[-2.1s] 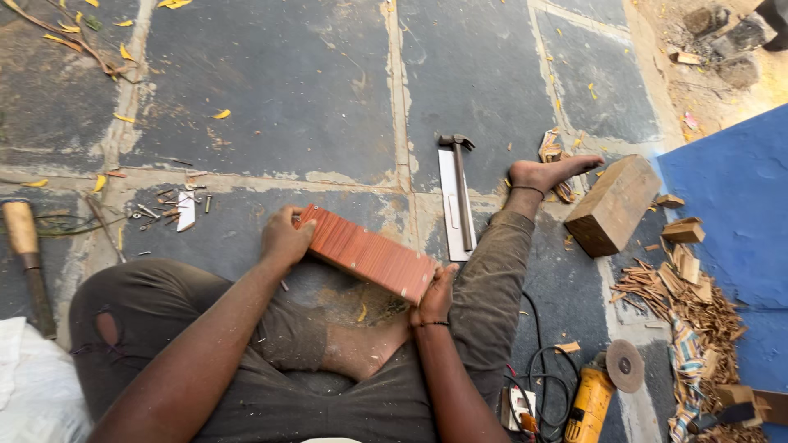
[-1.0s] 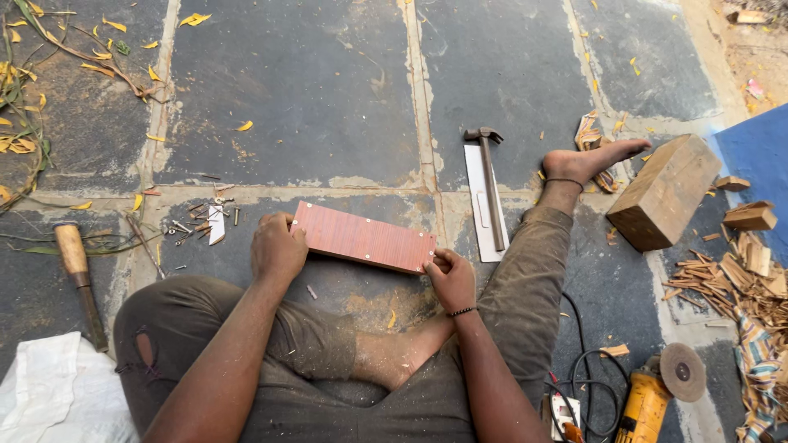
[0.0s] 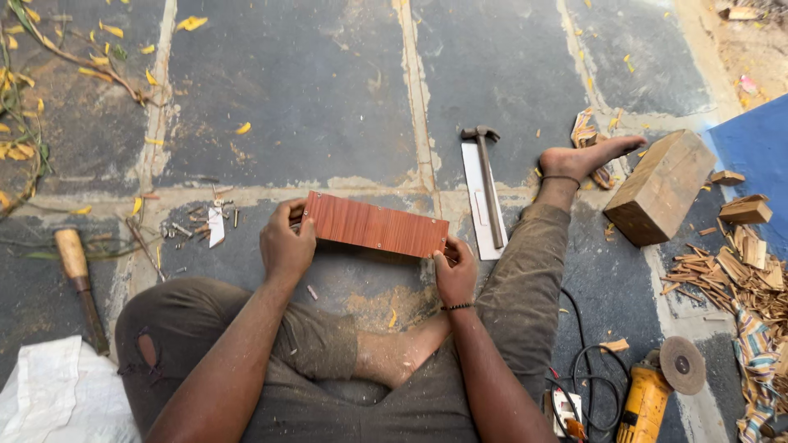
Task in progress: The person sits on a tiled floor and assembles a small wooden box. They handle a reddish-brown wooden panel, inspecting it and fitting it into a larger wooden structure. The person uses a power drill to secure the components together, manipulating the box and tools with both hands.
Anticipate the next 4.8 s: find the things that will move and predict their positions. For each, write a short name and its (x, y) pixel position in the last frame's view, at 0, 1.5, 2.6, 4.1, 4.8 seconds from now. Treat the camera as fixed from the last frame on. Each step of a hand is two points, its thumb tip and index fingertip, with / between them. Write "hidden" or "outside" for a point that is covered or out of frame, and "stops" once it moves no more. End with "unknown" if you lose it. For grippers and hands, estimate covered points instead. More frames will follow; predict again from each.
reddish-brown wooden box: (376, 226) (386, 244) (539, 381) (360, 237) (367, 243)
left hand: (307, 222)/(301, 205) (326, 241)/(323, 228) (196, 392)/(210, 371) (330, 269)/(324, 224) (337, 253)/(321, 256)
right hand: (438, 252)/(445, 236) (427, 274)/(446, 248) outside (322, 420)/(322, 400) (337, 313)/(342, 308)

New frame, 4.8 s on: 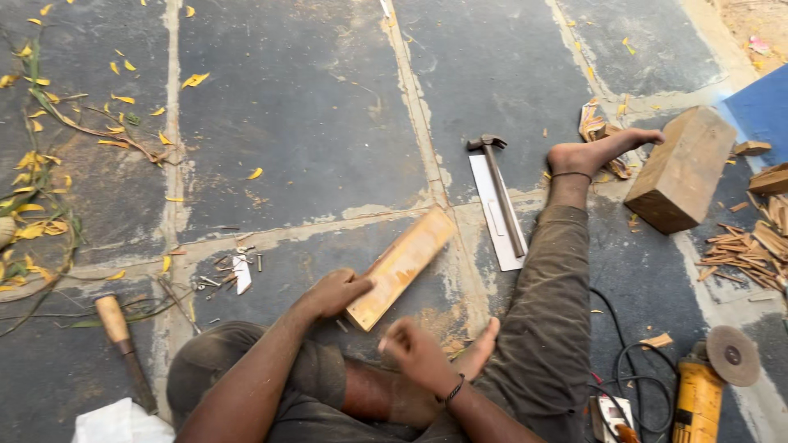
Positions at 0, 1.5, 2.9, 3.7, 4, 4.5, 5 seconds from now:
reddish-brown wooden box: (399, 267) (420, 276) (427, 279) (435, 285) (440, 276) (385, 253) (386, 253)
left hand: (373, 282)/(358, 285) (427, 315)/(390, 280) (393, 247)/(388, 232) (421, 324)/(418, 257) (412, 295)/(415, 239) (384, 277)/(387, 239) (331, 268)/(304, 247)
right hand: (383, 340)/(387, 334) (436, 309)/(449, 276) (444, 307)/(445, 280) (486, 305)/(469, 285) (496, 291)/(485, 275) (477, 264)/(466, 257) (481, 257)/(467, 252)

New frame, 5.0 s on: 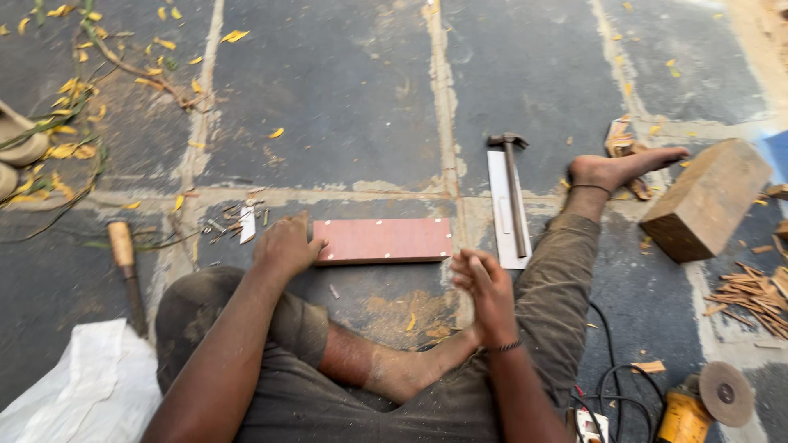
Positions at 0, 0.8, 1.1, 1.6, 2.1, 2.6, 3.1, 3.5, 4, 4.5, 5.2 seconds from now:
reddish-brown wooden box: (382, 240) (383, 238) (386, 238) (386, 246) (383, 237) (378, 239) (391, 228) (400, 234) (406, 221) (388, 229) (381, 232)
left hand: (324, 243)/(302, 218) (319, 236)/(311, 236) (318, 238)/(316, 238) (312, 240)/(314, 236) (318, 244)/(313, 242) (328, 242)/(313, 238) (334, 249)/(318, 206) (332, 226)/(325, 207) (327, 233)/(328, 194) (330, 243)/(318, 194) (329, 250)/(317, 200)
right hand: (475, 260)/(463, 253) (440, 250)/(448, 246) (446, 249)/(452, 236) (450, 257)/(450, 245) (449, 251)/(448, 250) (436, 257)/(445, 245) (445, 248)/(458, 231) (465, 242)/(462, 243) (477, 241)/(482, 240) (451, 252)/(468, 242) (450, 246)/(453, 231)

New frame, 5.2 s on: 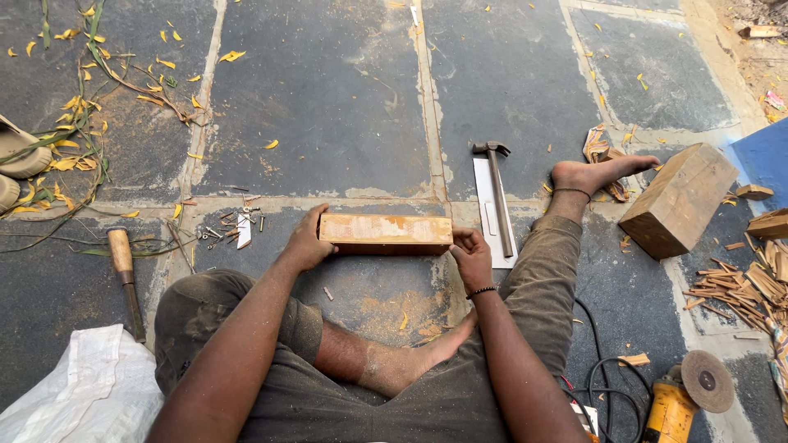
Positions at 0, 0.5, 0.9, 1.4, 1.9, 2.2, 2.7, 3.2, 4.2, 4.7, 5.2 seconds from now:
reddish-brown wooden box: (385, 234) (351, 213) (172, 35) outside (388, 166) (373, 212) (370, 223) (367, 217) (383, 213) (376, 224) (376, 198)
left hand: (337, 252)/(324, 204) (303, 234)/(282, 190) (109, 76)/(50, 31) outside (310, 144)/(310, 134) (314, 196)/(315, 197) (323, 208)/(317, 211) (319, 231)/(300, 202) (324, 241)/(320, 192) (323, 245)/(331, 198) (355, 237)/(375, 208)
right hand: (452, 246)/(454, 231) (458, 231)/(462, 216) (456, 221)/(449, 212) (460, 218)/(452, 213) (483, 213)/(459, 195) (440, 228)/(442, 217) (431, 244)/(431, 238) (435, 235)/(437, 233) (423, 237)/(431, 227) (457, 229)/(460, 223) (413, 233)/(429, 216)

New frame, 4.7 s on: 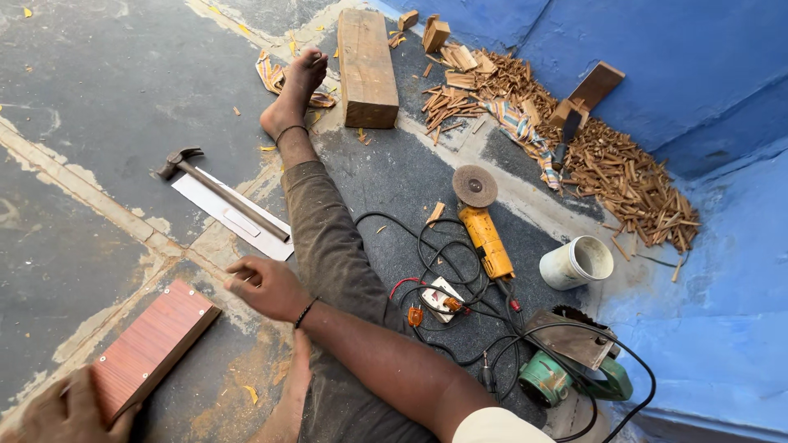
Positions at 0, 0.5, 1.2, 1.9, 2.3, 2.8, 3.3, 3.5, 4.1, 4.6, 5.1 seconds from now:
reddish-brown wooden box: (153, 349) (83, 367) (50, 406) (50, 406) (50, 406) (50, 406) (66, 391) (84, 383) (63, 393) (50, 400) (49, 393)
left hand: (127, 413)/(76, 372) (139, 387)/(128, 344) (168, 391)/(99, 359) (152, 385)/(54, 372) (180, 405)/(102, 376) (164, 414)/(93, 375) (119, 398)/(56, 372) (116, 413)/(47, 383) (58, 406)/(63, 386) (53, 402)/(66, 380) (60, 396)/(70, 379)
right hand: (228, 284)/(230, 271) (193, 325)/(197, 291) (192, 361)/(164, 308) (196, 365)/(162, 319) (177, 377)/(148, 323) (172, 384)/(142, 330) (185, 360)/(159, 315) (194, 307)/(195, 261) (200, 294)/(208, 288) (187, 356)/(186, 289) (172, 341)/(153, 298)

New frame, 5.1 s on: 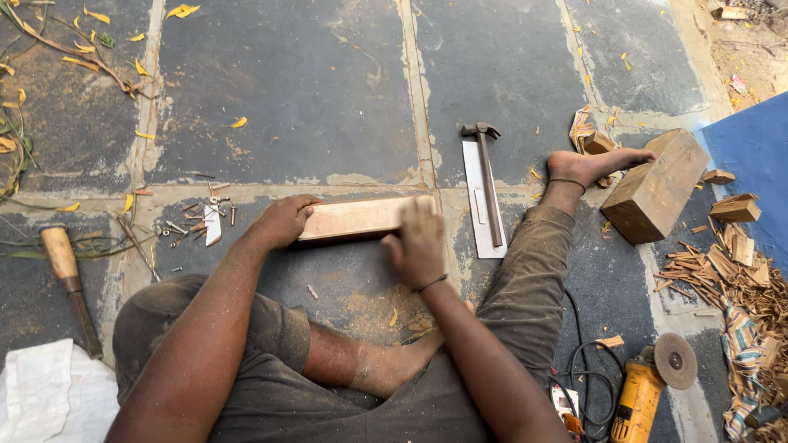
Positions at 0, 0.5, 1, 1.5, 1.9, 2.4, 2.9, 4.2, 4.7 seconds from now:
orange electrical plug with black cord: (581, 426) (581, 426) (581, 426) (581, 426) (581, 426) (581, 411) (580, 417) (583, 365) (583, 365)
left hand: (311, 208)/(317, 202) (313, 208)/(320, 202) (306, 209)/(312, 203) (311, 201)/(320, 199) (321, 210)/(315, 192) (329, 238)/(324, 197) (332, 240)/(328, 199) (325, 248)/(324, 199) (325, 250)/(326, 202)
right hand: (385, 240)/(406, 204) (428, 202)/(429, 194) (451, 192)/(458, 203) (354, 267)/(370, 211) (504, 254)/(523, 241) (581, 429)/(595, 433) (569, 417)/(584, 421) (549, 425)/(595, 420) (536, 413)/(569, 407)

